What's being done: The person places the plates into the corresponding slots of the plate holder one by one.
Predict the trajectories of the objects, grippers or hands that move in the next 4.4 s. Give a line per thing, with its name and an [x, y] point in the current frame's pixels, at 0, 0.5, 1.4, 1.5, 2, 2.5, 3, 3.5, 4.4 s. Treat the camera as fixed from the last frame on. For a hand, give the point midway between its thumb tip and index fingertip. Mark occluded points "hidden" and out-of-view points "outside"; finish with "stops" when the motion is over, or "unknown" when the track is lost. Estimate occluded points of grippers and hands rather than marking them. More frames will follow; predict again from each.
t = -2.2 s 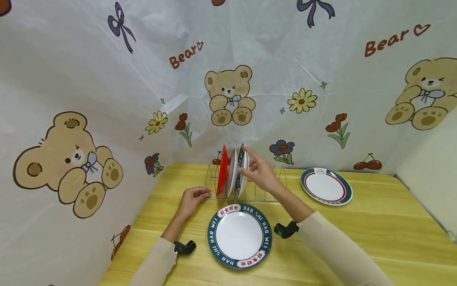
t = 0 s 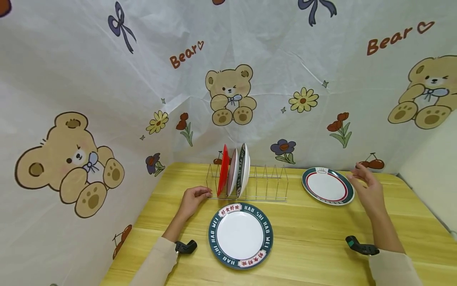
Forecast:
teal-rimmed plate with red ring: [328, 187] [328, 187] [330, 188] [330, 188] [329, 186] [330, 181] [331, 173] [325, 169] [303, 169]
right hand: [357, 169] [362, 180] [357, 192] [357, 191] [358, 182] [357, 173] [358, 164] [354, 159] [332, 157]

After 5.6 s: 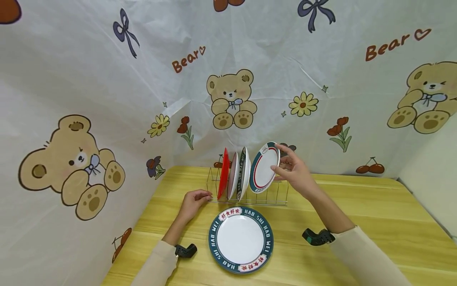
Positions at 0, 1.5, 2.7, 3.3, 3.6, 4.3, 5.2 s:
teal-rimmed plate with red ring: [265, 168] [253, 176] stops
teal-rimmed plate with HAO SHI HAO WEI lettering: [241, 240] [241, 240] [241, 240] [243, 241] [248, 240] [273, 219] [291, 174]
right hand: [277, 158] [272, 181] [263, 231] [264, 227] [267, 218] [294, 194] [312, 160]

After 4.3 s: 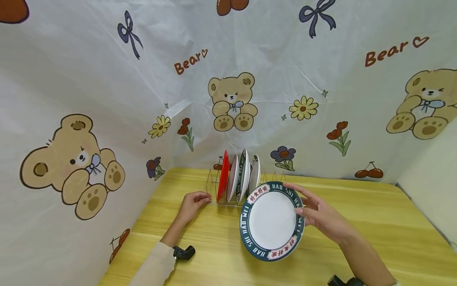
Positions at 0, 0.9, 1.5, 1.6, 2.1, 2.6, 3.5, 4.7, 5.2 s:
teal-rimmed plate with HAO SHI HAO WEI lettering: [272, 221] [291, 176] [278, 168] [276, 169] [270, 168] [264, 173] [263, 177] stops
right hand: [294, 196] [312, 163] [291, 158] [288, 159] [277, 159] [268, 163] [267, 167] [288, 181] [290, 180]

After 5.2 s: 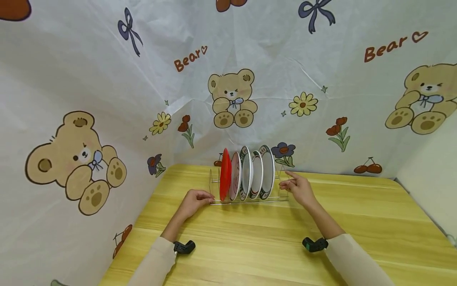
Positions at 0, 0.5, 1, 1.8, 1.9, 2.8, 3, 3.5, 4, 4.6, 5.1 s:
white plate with dark green patterned rim: [246, 172] [249, 176] [250, 176] [250, 176] [250, 176] [258, 176] [260, 177] [264, 175] stops
teal-rimmed plate with red ring: [256, 175] [261, 176] [262, 176] [262, 176] [262, 176] [269, 167] [269, 166] [269, 163] [270, 162] [269, 161] [265, 160]
teal-rimmed plate with HAO SHI HAO WEI lettering: [266, 172] [271, 172] [272, 171] [272, 171] [272, 172] [274, 163] [273, 162] [272, 158] [272, 157] [271, 156] [266, 154]
wire plate rack: [249, 189] [251, 193] [252, 193] [252, 194] [252, 194] [256, 200] [258, 202] [260, 205] stops
left hand: [216, 200] [222, 209] [207, 192] [213, 181] [213, 181] [220, 202] [224, 206] [229, 212] [219, 192] [234, 180] [236, 183]
right hand: [289, 176] [292, 173] [301, 172] [285, 178] [286, 178] [292, 172] [293, 170] [293, 171] [306, 175] [295, 191] [298, 187]

